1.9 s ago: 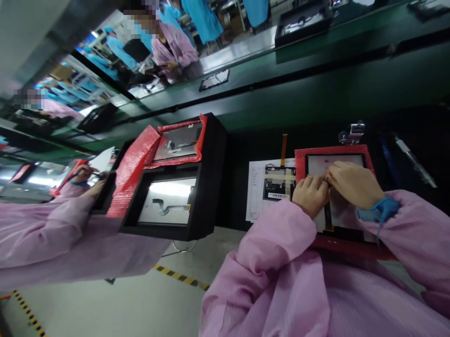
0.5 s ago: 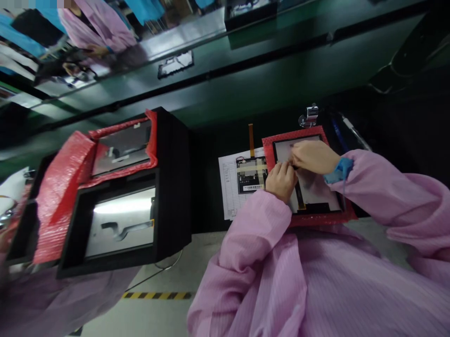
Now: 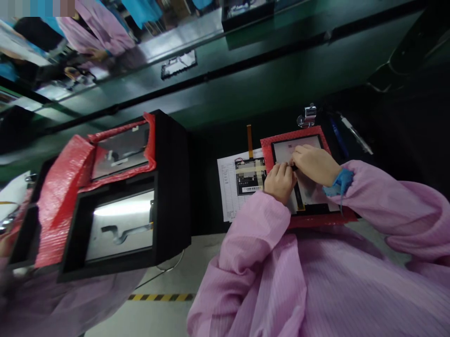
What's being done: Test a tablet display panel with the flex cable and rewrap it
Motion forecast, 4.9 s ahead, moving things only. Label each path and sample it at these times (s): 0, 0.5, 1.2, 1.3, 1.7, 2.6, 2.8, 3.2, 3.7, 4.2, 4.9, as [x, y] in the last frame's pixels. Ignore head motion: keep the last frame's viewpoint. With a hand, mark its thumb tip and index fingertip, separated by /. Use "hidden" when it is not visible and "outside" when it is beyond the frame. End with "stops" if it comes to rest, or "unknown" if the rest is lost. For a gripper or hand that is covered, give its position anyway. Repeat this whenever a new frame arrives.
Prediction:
small white tape piece: hidden hidden hidden hidden hidden hidden hidden [304, 152] [326, 154] [304, 164] [328, 131]
left hand: [293, 171]/[290, 172] [293, 172]/[291, 170] [292, 173]/[294, 167] [292, 173]/[294, 166] [292, 174]/[295, 165] [294, 174]/[297, 162] [294, 174]/[297, 162] [294, 175]/[297, 163] [300, 171]/[303, 163] [314, 165]/[305, 168] [295, 160]/[295, 147]

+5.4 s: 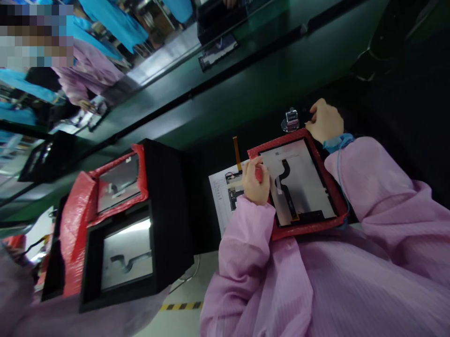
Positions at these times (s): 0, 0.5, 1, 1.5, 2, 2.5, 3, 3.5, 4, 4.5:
orange flex cable: [237, 152] [233, 152] [233, 148] [258, 167] [262, 175] stops
left hand: [260, 165]/[262, 158] [240, 161]/[237, 160] [237, 152]/[243, 152] [259, 166]/[261, 170] [267, 172]/[268, 178] [269, 172]/[269, 178] [268, 171]/[269, 179] [270, 173]/[271, 179] stops
right hand: [309, 125]/[311, 113] [286, 163]/[283, 155] [281, 165]/[273, 168] [278, 172]/[274, 173] [277, 177]/[277, 176] [276, 176]/[275, 176] [274, 178]/[270, 172] [273, 178]/[271, 167] stops

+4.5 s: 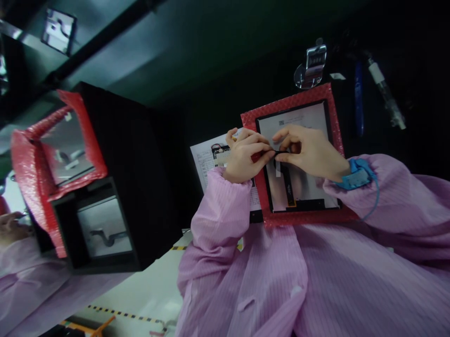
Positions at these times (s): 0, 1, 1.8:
left hand: [272, 150]/[270, 155] [253, 185]/[245, 171] [253, 192]/[251, 174]
right hand: [274, 157]/[272, 143] [306, 146]/[301, 137] [339, 190]/[333, 178]

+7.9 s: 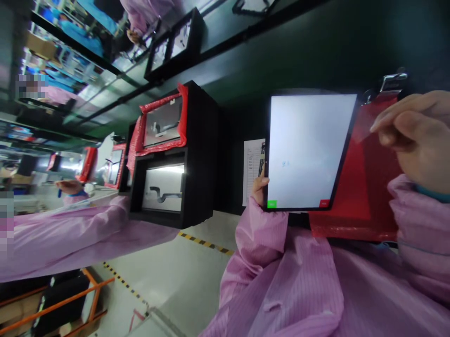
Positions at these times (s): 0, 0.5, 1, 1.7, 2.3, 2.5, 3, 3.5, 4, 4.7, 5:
tablet display panel: [307, 153] [303, 155] [315, 166] [345, 162] [380, 166] [368, 168] [354, 169] stops
clear protective film: [355, 131] [362, 108] hidden hidden hidden hidden hidden hidden hidden hidden hidden
left hand: [266, 173]/[274, 159] [270, 169]/[278, 157] [339, 170]/[341, 132] [290, 185]/[294, 172] [314, 202]/[314, 179] [312, 199]/[315, 176] [304, 175]/[311, 166] [308, 150]/[304, 157] [311, 155]/[310, 157] [319, 154]/[318, 161] [318, 153]/[317, 161]
right hand: [387, 109]/[381, 124] [395, 108]/[399, 92] [351, 142]/[324, 124] [395, 132]/[359, 118] [413, 164]/[420, 126] [412, 168]/[427, 134] [394, 162]/[387, 148] [320, 157]/[313, 157] [327, 159]/[321, 158] stops

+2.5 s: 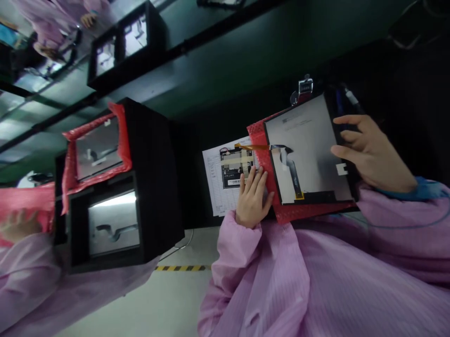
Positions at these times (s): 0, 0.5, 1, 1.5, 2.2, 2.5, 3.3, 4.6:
tablet display panel: [309, 154] [300, 157] stops
orange flex cable: [253, 147] [253, 147] [258, 149] [260, 152] [262, 152] [262, 151] [235, 125] [235, 125]
white tape strip: [283, 157] [283, 157] [283, 157] [283, 157] [283, 157] [283, 157] [283, 157] [291, 138]
left hand: [272, 191]/[269, 171] [256, 172]/[260, 163] [258, 149]/[257, 155] [262, 152]/[262, 155] [268, 151]/[269, 156] [267, 150]/[268, 157] [225, 135]/[220, 120] [290, 155]/[293, 143]
right hand: [328, 149]/[331, 122] [316, 147]/[311, 137] [268, 153]/[264, 154] [275, 153]/[270, 154] [274, 151]/[273, 155] [273, 151]/[273, 155] [303, 110]/[301, 115] [292, 138]/[296, 139]

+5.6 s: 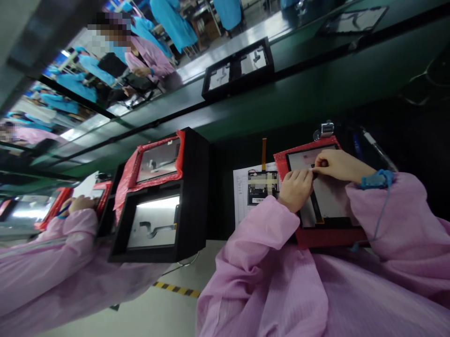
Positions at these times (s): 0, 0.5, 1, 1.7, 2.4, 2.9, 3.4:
tablet display panel: [320, 187] [320, 187] [320, 187] [322, 186] [308, 199] [289, 211] [109, 193]
red bubble wrap sleeve: [319, 193] [319, 193] [319, 193] [322, 192] [294, 186] [280, 227] [161, 209]
white tape strip: [313, 167] [313, 172] [312, 169] [304, 174] [304, 174] [304, 174] hidden
left hand: [312, 180]/[311, 174] [309, 180]/[311, 169] [308, 180]/[311, 169] [311, 237]/[309, 220] [319, 234]/[293, 205] [285, 254]/[289, 223] [100, 252]/[98, 259]
right hand: [313, 169]/[319, 169] [316, 168]/[322, 163] [319, 166]/[323, 160] [370, 210]/[369, 213] unknown

